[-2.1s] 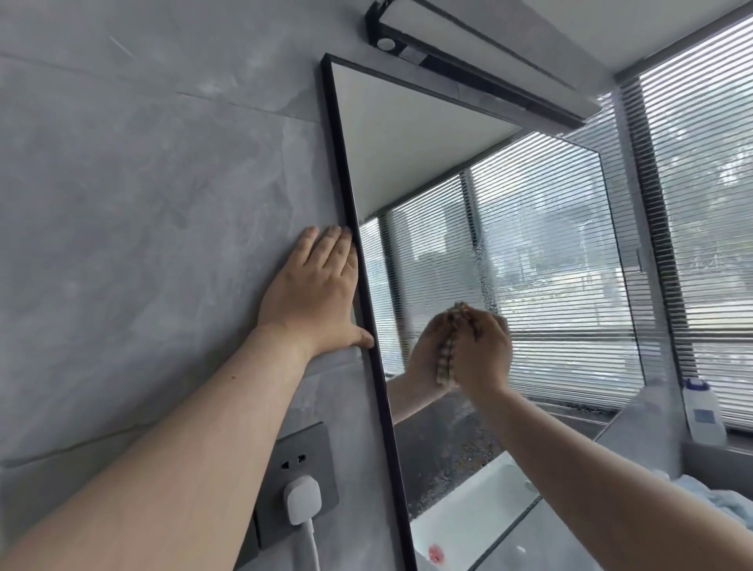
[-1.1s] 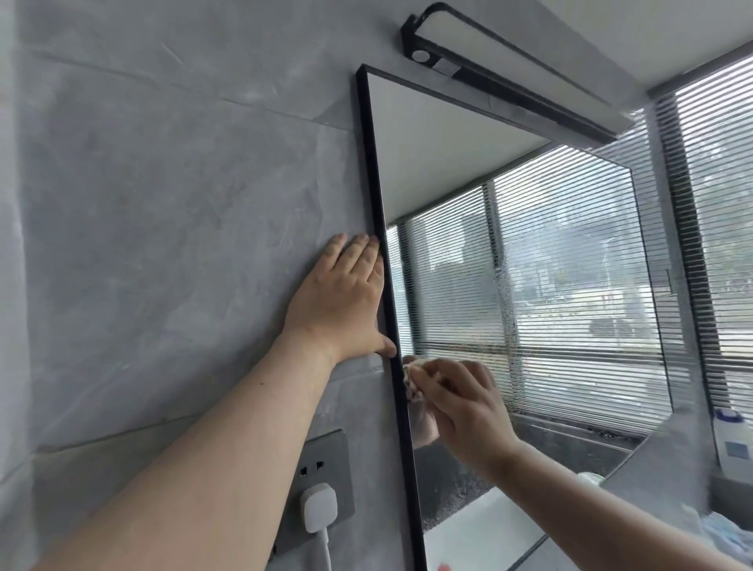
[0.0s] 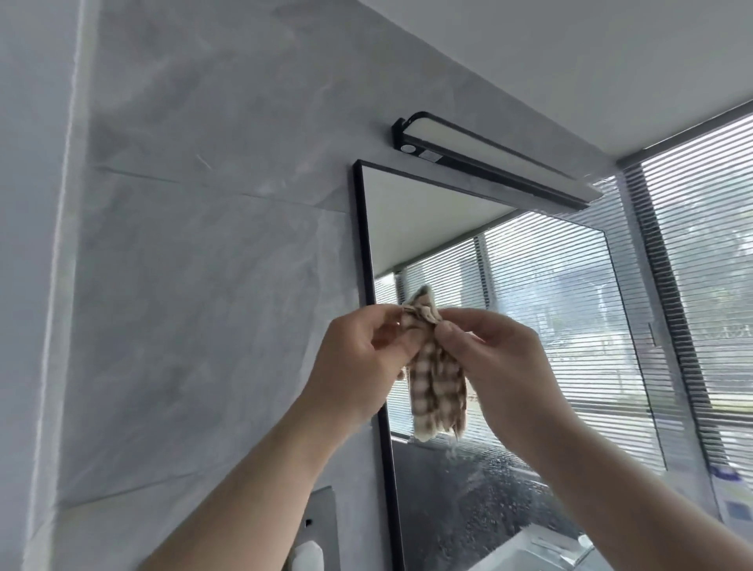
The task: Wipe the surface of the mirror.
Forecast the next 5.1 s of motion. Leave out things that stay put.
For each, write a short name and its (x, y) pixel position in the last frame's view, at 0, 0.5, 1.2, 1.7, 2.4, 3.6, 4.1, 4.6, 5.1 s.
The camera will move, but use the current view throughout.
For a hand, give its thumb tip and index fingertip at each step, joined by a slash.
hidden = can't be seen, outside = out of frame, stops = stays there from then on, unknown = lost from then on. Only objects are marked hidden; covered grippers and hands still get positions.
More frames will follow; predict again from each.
brown and cream checkered cloth: (435, 371) (483, 375) (506, 400) (493, 426) (423, 353) (414, 368) (396, 243) (413, 320) (403, 216)
left hand: (424, 329)/(427, 322) (435, 325)/(473, 320) (463, 330)/(469, 340) (419, 336)/(399, 382) (369, 341)/(357, 279) (371, 350)/(356, 281) (379, 336)/(359, 255) (377, 302)/(363, 219) (379, 300)/(364, 219)
right hand: (436, 334)/(428, 324) (460, 321)/(444, 326) (514, 327)/(499, 336) (513, 382)/(496, 384) (420, 359)/(422, 339) (401, 389)/(386, 348) (377, 251)/(376, 212) (396, 338)/(390, 289) (381, 220)/(384, 184)

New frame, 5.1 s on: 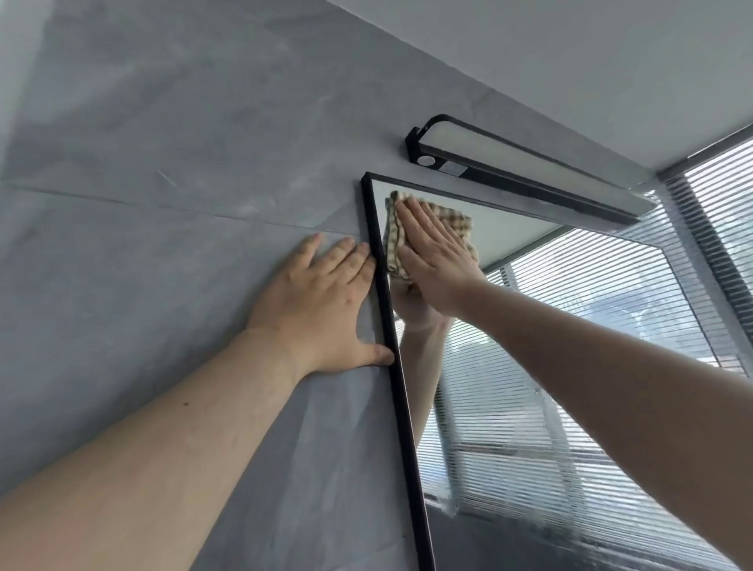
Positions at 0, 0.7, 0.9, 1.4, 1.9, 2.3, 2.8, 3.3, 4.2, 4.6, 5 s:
brown and cream checkered cloth: (426, 235) (463, 389) (463, 438) (455, 243) (426, 290) (431, 214) (500, 235) (425, 216) (458, 367) (455, 368) (463, 424)
left hand: (402, 346)/(376, 241) (404, 347)/(375, 242) (404, 346)/(375, 241) (403, 344)/(375, 242) (403, 345)/(377, 240) (403, 343)/(377, 239) (403, 345)/(377, 240) (402, 345)/(374, 243) (400, 355)/(369, 266) (413, 410)/(379, 296) (415, 424)/(381, 306)
right hand: (399, 242)/(399, 198) (445, 422)/(430, 355) (452, 476)/(425, 409) (429, 244)/(437, 209) (398, 307)/(391, 254) (405, 213)/(410, 177) (476, 226)/(491, 208) (398, 217)/(413, 180) (436, 396)/(434, 330) (427, 394)/(431, 329) (430, 456)/(434, 378)

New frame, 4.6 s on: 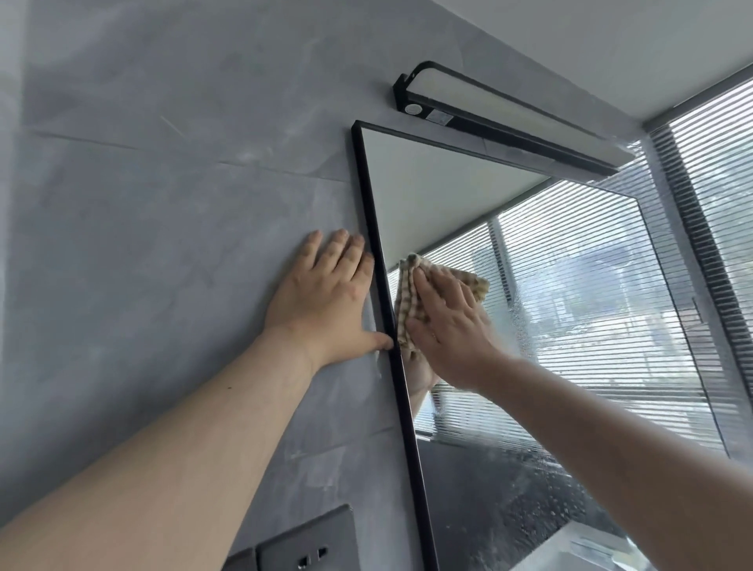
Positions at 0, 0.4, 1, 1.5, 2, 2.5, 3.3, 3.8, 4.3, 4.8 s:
brown and cream checkered cloth: (435, 299) (441, 342) (445, 392) (446, 403) (469, 526) (442, 438) (451, 464) (449, 367) (467, 544) (455, 486)
left hand: (400, 332)/(370, 238) (401, 343)/(372, 246) (401, 342)/(370, 246) (402, 344)/(369, 251) (411, 396)/(380, 282) (412, 392)/(378, 280) (403, 351)/(379, 278) (383, 328)/(378, 279) (383, 329)/(375, 281) (405, 413)/(383, 327)
right hand: (411, 319)/(416, 267) (414, 366)/(418, 308) (428, 420)/(427, 358) (422, 428)/(425, 366) (451, 550)/(446, 479) (419, 454)/(425, 393) (425, 481)/(436, 419) (423, 378)/(442, 327) (424, 568)/(457, 495) (414, 507)/(450, 443)

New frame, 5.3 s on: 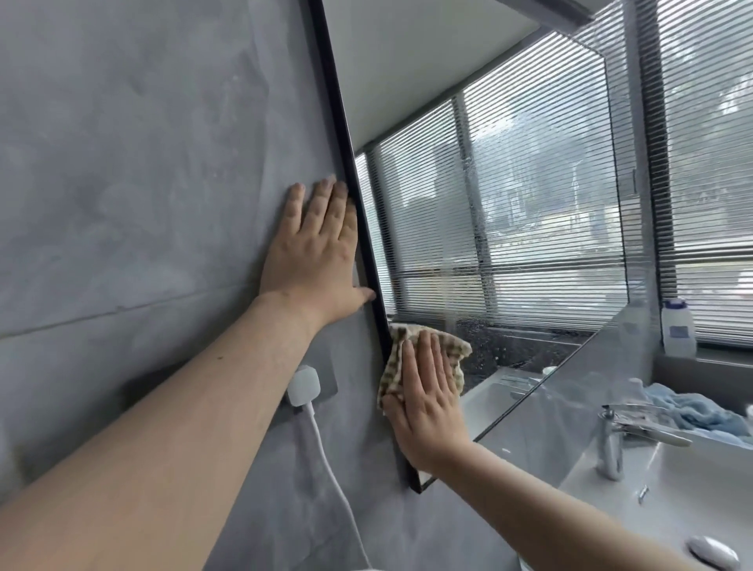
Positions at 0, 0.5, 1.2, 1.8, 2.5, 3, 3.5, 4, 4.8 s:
brown and cream checkered cloth: (421, 365) (420, 344) (424, 350) (443, 457) (436, 409) (473, 461) (434, 369) (427, 319) (436, 303)
left hand: (381, 285)/(349, 187) (381, 291)/(348, 195) (378, 291)/(348, 198) (378, 292)/(348, 198) (376, 291)/(350, 199) (371, 288)/(353, 202) stops
right hand: (389, 387)/(409, 336) (384, 371)/(410, 316) (384, 368)/(423, 319) (413, 480)/(440, 433) (400, 424)/(435, 380) (470, 445)/(454, 440) (448, 356)/(432, 336) (429, 339)/(430, 328) (424, 319)/(421, 306)

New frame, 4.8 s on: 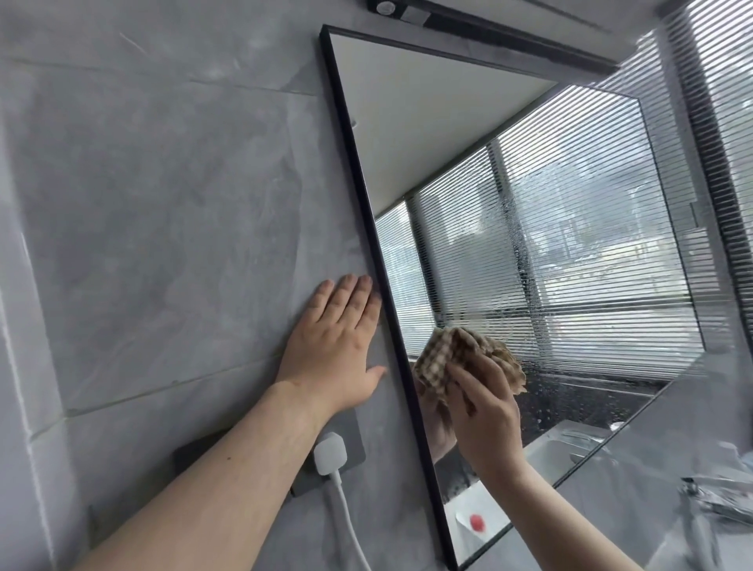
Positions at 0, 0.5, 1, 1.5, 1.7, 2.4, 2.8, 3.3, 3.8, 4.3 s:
brown and cream checkered cloth: (465, 365) (454, 356) (446, 325) (435, 314) (435, 323) (408, 204) (431, 331) (411, 249) (400, 145) (414, 228)
left hand: (393, 355)/(378, 276) (365, 302)/(351, 275) (348, 280)/(340, 247) (361, 272)/(351, 208) (363, 264)/(345, 221) (351, 222)/(335, 161) (350, 223)/(335, 165) (331, 209)/(305, 156) (349, 212)/(313, 145) (366, 235)/(338, 159)
right hand: (454, 381)/(450, 368) (428, 359)/(429, 309) (431, 332)/(441, 291) (419, 323)/(418, 280) (420, 329)/(417, 292) (380, 210)/(394, 168) (404, 353)/(414, 304) (371, 257)/(411, 210) (366, 141)/(389, 104) (392, 241)/(410, 191)

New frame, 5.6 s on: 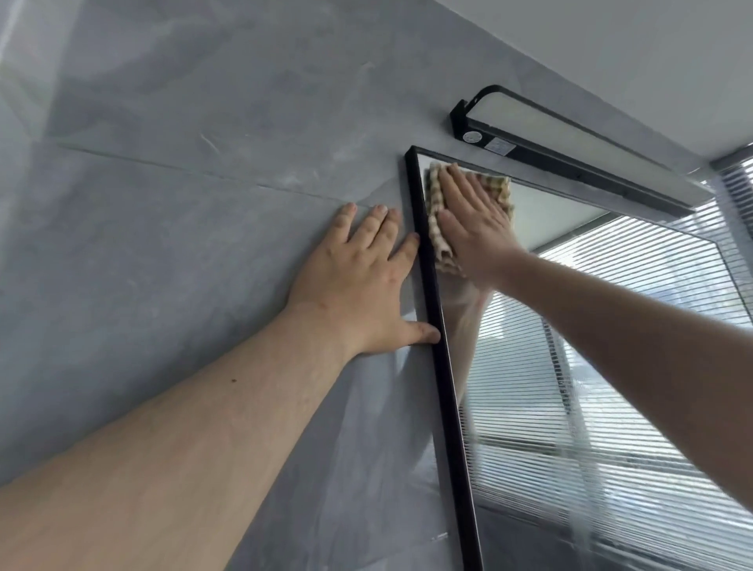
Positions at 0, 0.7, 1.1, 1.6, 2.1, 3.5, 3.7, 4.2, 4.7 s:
brown and cream checkered cloth: (468, 214) (509, 364) (476, 278) (468, 257) (516, 502) (511, 385) (490, 315) (509, 424) (478, 282)
left hand: (444, 324)/(417, 218) (445, 327)/(417, 219) (446, 326)/(418, 218) (447, 327)/(420, 220) (450, 327)/(417, 219) (464, 391)/(422, 260) (465, 392)/(425, 260) (469, 392)/(426, 256) (461, 366)/(425, 272)
right hand: (434, 210)/(437, 171) (491, 370)/(481, 311) (445, 273)/(443, 221) (439, 248)/(439, 204) (485, 504)/(477, 428) (486, 388)/(494, 328) (464, 313)/(473, 265) (481, 432)/(482, 362) (450, 280)/(455, 233)

